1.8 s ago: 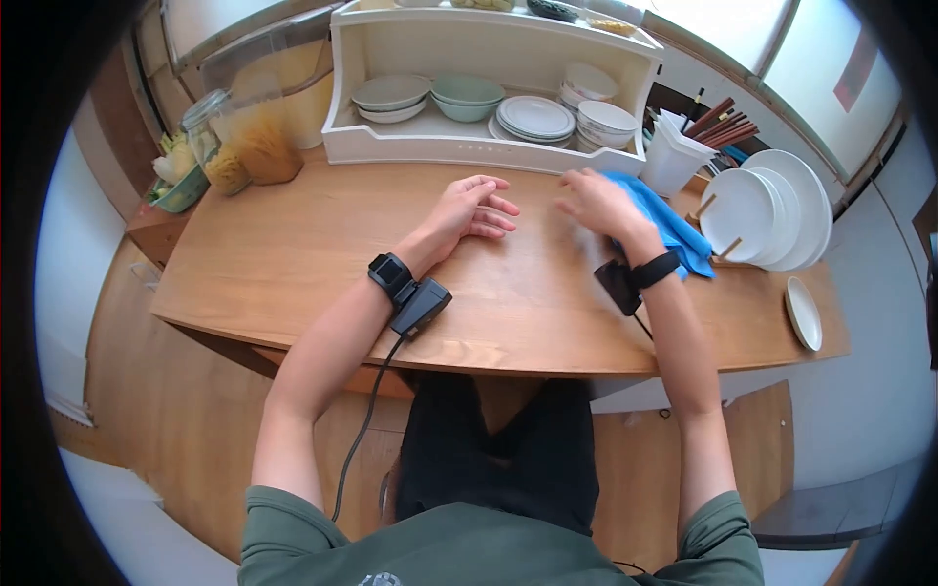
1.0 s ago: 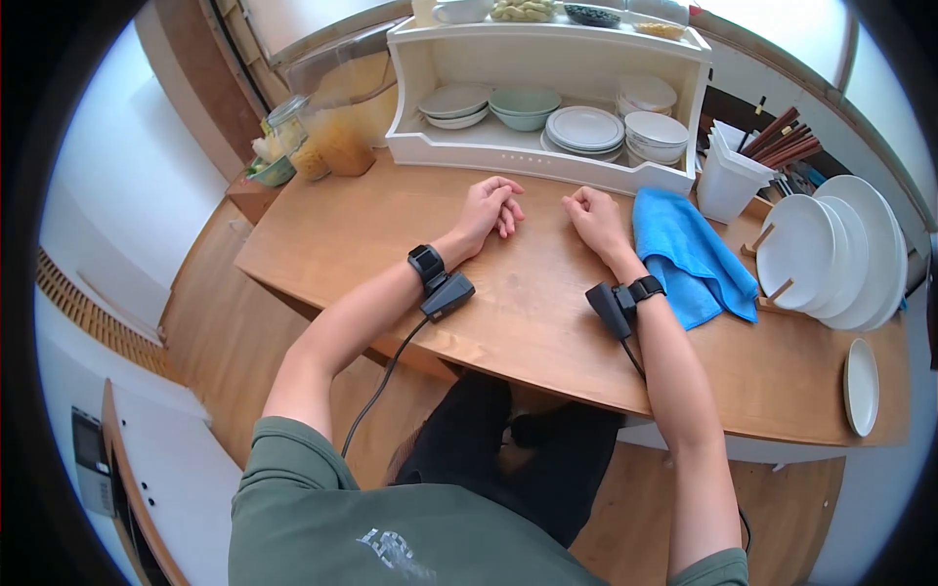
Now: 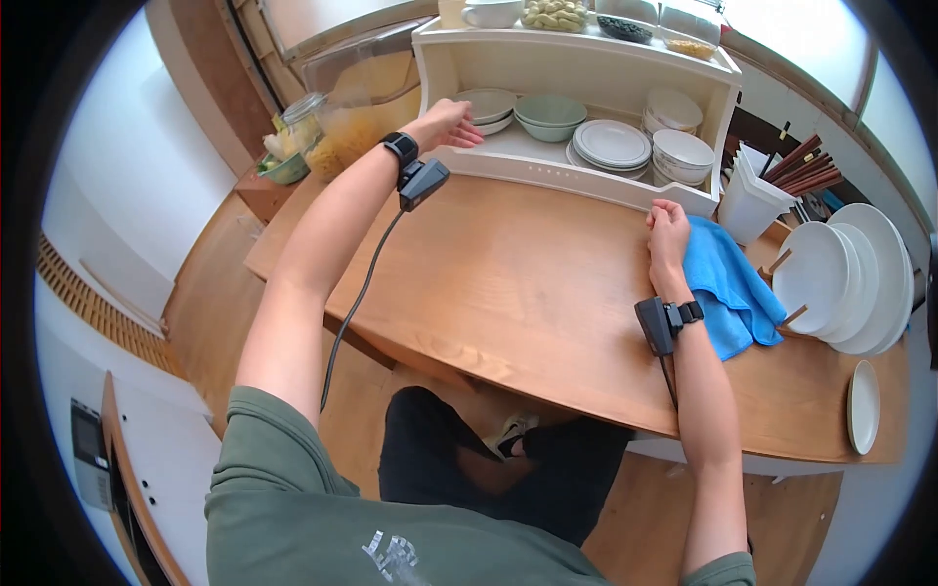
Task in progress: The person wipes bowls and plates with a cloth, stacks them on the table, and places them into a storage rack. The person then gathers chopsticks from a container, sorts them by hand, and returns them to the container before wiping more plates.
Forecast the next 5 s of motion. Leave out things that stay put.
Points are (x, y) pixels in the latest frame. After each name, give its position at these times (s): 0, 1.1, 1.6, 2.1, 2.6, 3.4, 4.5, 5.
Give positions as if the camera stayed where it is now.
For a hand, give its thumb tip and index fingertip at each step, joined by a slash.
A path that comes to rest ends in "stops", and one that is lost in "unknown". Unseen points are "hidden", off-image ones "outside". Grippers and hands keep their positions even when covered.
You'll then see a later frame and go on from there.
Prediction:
pale blue-white shallow bowl: (487, 104) (478, 103) (481, 76) (562, 183) (563, 206) (567, 238) (568, 230) (550, 226)
blue cloth: (730, 287) (730, 287) (730, 287) (730, 287) (730, 287) (730, 287) (688, 267) (564, 240)
left hand: (471, 103)/(472, 120) (459, 113)/(460, 122) (461, 96)/(462, 105) (516, 193)/(516, 216) (518, 211)/(516, 236) (528, 211)/(523, 241) (523, 208)/(525, 245) (516, 198)/(523, 246)
right hand: (657, 209)/(653, 204) (644, 215)/(640, 214) (642, 214)/(638, 213) (638, 194)/(612, 225) (623, 197)/(609, 229) (614, 217)/(618, 244) (682, 263)/(690, 222) (556, 238)/(541, 192)

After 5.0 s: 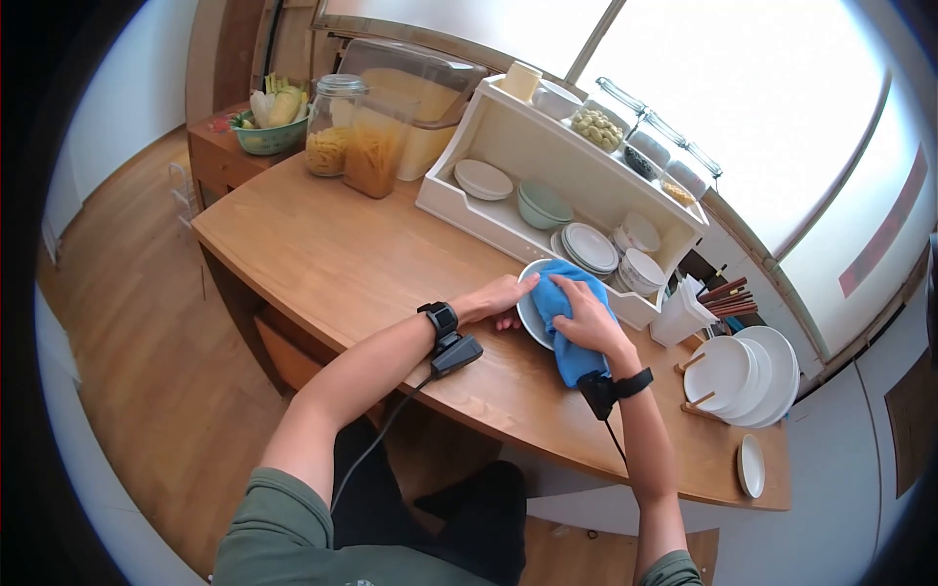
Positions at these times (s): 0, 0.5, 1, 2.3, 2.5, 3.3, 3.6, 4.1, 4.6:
blue cloth: (572, 319) (573, 319) (592, 306) (597, 295) (573, 281) (570, 300) (560, 315) (643, 293) (578, 316)
right hand: (563, 317)/(559, 276) (568, 330)/(541, 307) (586, 310)/(569, 289) (611, 312)/(584, 296) (586, 294)/(560, 272) (580, 305)/(559, 274) (583, 327)/(546, 310) (653, 302)/(639, 271) (542, 311)/(560, 278)

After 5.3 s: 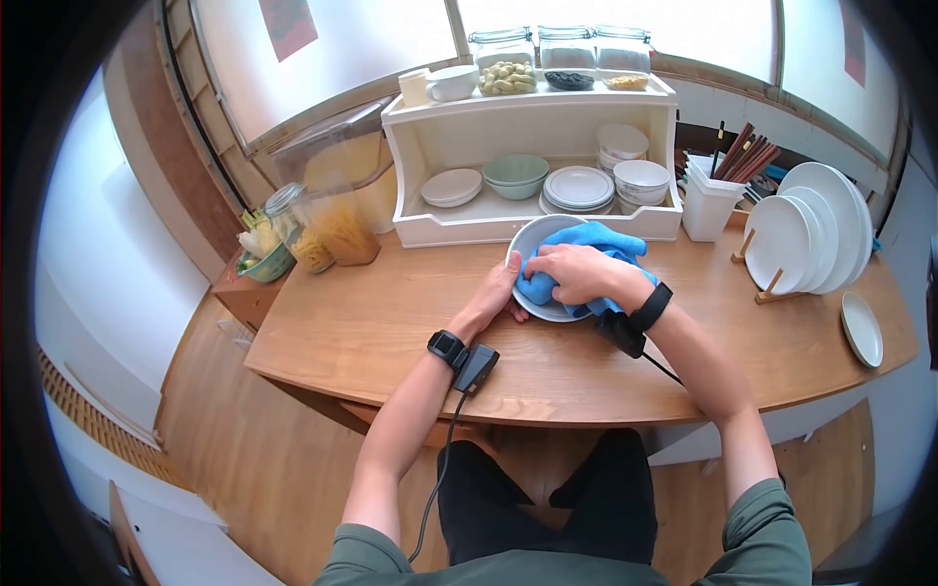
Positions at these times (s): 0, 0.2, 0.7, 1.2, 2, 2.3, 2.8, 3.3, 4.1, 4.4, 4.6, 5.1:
pale blue-white shallow bowl: (555, 268) (555, 268) (550, 266) (553, 270) (550, 268) (541, 245) (519, 218) (542, 239) (490, 211) (490, 211) (487, 214) (517, 228)
blue cloth: (589, 256) (596, 244) (580, 265) (584, 246) (581, 281) (630, 223) (564, 198) (584, 194) (519, 299) (538, 279) (559, 238) (584, 213)
left hand: (515, 250)/(532, 279) (517, 250)/(532, 275) (514, 250)/(530, 280) (516, 251)/(531, 277) (517, 255)/(528, 279) (507, 256)/(521, 269) (506, 246)/(522, 253) (517, 252)/(532, 259) (471, 237)/(485, 244) (466, 236)/(481, 243) (464, 237)/(478, 245) (485, 243)/(497, 255)
right hand: (562, 289)/(532, 278) (565, 265)/(543, 245) (564, 288)/(533, 276) (594, 254)/(567, 241) (603, 273)/(559, 282) (630, 215)/(595, 188) (558, 198)/(542, 142) (580, 175)/(563, 153) (543, 229)/(526, 229) (560, 209)/(542, 212) (563, 193)/(560, 171) (576, 167)/(567, 149)

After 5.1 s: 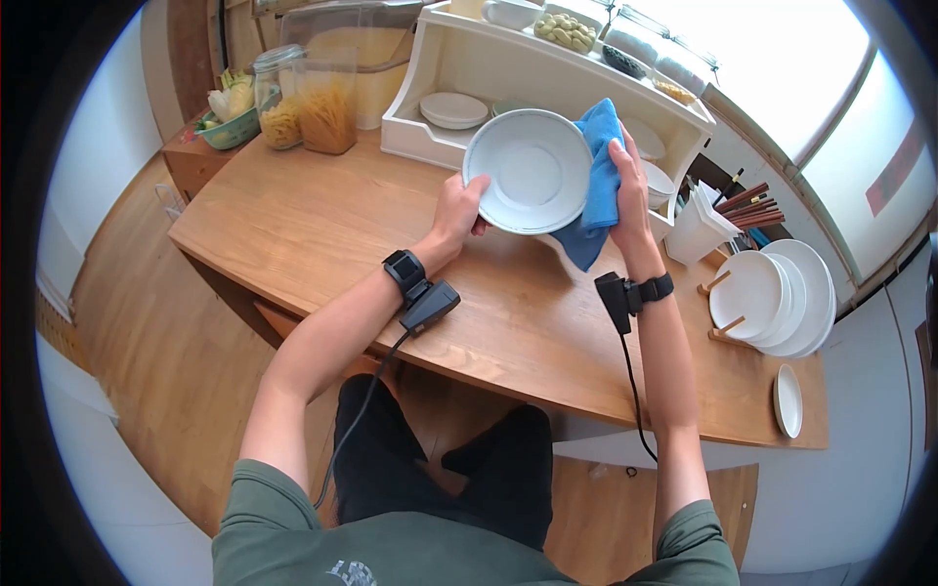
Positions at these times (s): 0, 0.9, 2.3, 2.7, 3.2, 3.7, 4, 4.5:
pale blue-white shallow bowl: (528, 171) (544, 220) (299, 168) stops
blue cloth: (598, 186) (606, 224) (619, 251) (623, 245) (607, 257) (614, 264) stops
left hand: (485, 173)/(491, 190) (510, 199)/(511, 215) (275, 179)/(290, 192) (281, 190)/(294, 199) (362, 202)/(362, 208) (438, 134)/(441, 139) (486, 116)/(484, 124) (519, 114)/(511, 148)
right hand: (620, 140)/(610, 121) (583, 196)/(571, 181) (618, 221)/(605, 199) (621, 221)/(606, 199) (574, 272)/(555, 257) (574, 259)/(565, 241) (576, 253)/(572, 235) (576, 252)/(572, 233)

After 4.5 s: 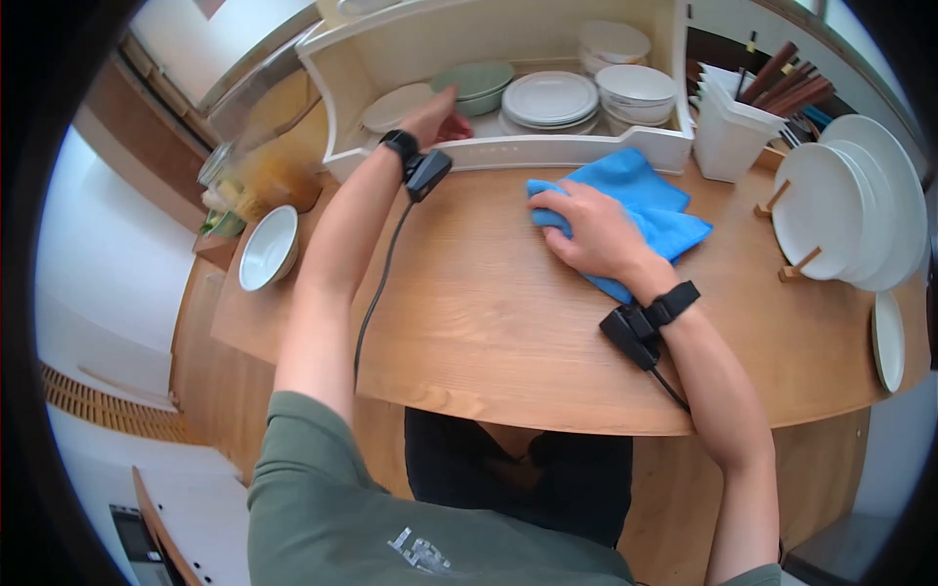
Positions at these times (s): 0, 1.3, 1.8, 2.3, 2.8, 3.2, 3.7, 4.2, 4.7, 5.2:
blue cloth: (627, 215) (627, 215) (627, 204) (620, 234) (634, 238) (646, 196) (608, 229) (585, 245) (626, 198) (606, 215)
mint green bowl: (475, 81) (449, 58) (478, 113) (511, 199) (518, 198) (519, 204) (512, 181) (485, 165) (508, 174) (519, 157)
left hand: (453, 83)/(465, 121) (423, 72)/(436, 87) (429, 133)/(435, 171) (455, 201)/(459, 238) (456, 186)/(492, 205) (449, 180)/(493, 201) (411, 173)/(471, 171) (397, 179)/(453, 178) (402, 176)/(462, 170) (421, 178)/(484, 168)
right hand: (555, 228)/(542, 205) (557, 227)/(544, 205) (600, 164)/(590, 139) (564, 202)/(551, 185) (572, 192)/(556, 178) (626, 136)/(616, 127) (591, 147)/(555, 150) (545, 179)/(527, 174) (628, 133)/(598, 142) (613, 140)/(569, 140)

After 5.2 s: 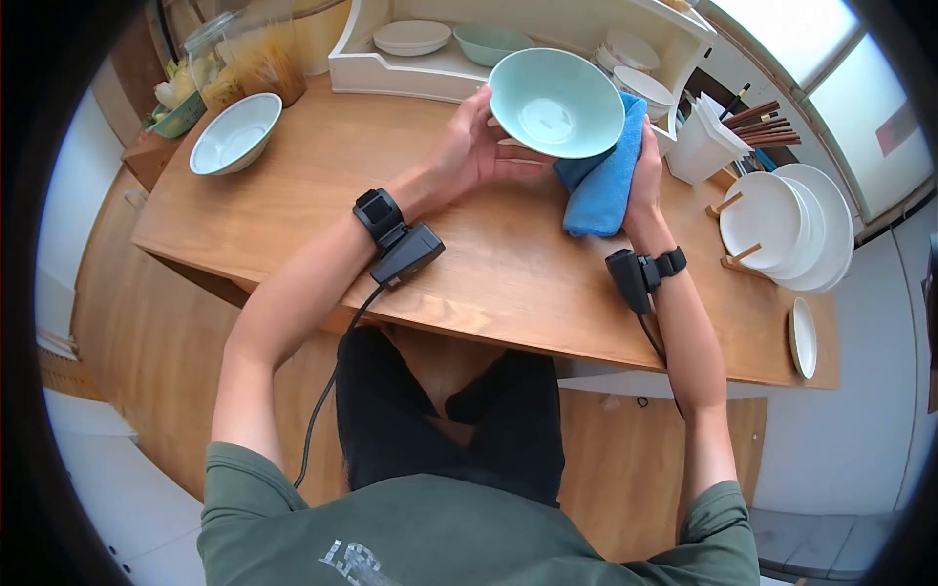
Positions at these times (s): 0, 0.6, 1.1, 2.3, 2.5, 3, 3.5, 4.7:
blue cloth: (604, 176) (608, 177) (596, 194) (600, 205) (593, 207) (602, 201) (606, 209) (630, 158)
mint green bowl: (557, 104) (569, 115) (534, 120) (549, 112) (534, 99) (530, 138) (547, 130) (537, 173)
left hand: (493, 82)/(534, 100) (509, 95)/(546, 106) (475, 71)/(530, 93) (507, 90)/(547, 116) (479, 71)/(532, 98) (477, 84)/(537, 138) (496, 92)/(548, 153) (508, 108)/(540, 164)
right hand: (645, 117)/(605, 106) (652, 121)/(617, 108) (607, 123)/(578, 123) (586, 137)/(570, 139) (585, 133)/(566, 138) (590, 127)/(576, 133) (582, 141)/(564, 141) (676, 112)/(654, 115)

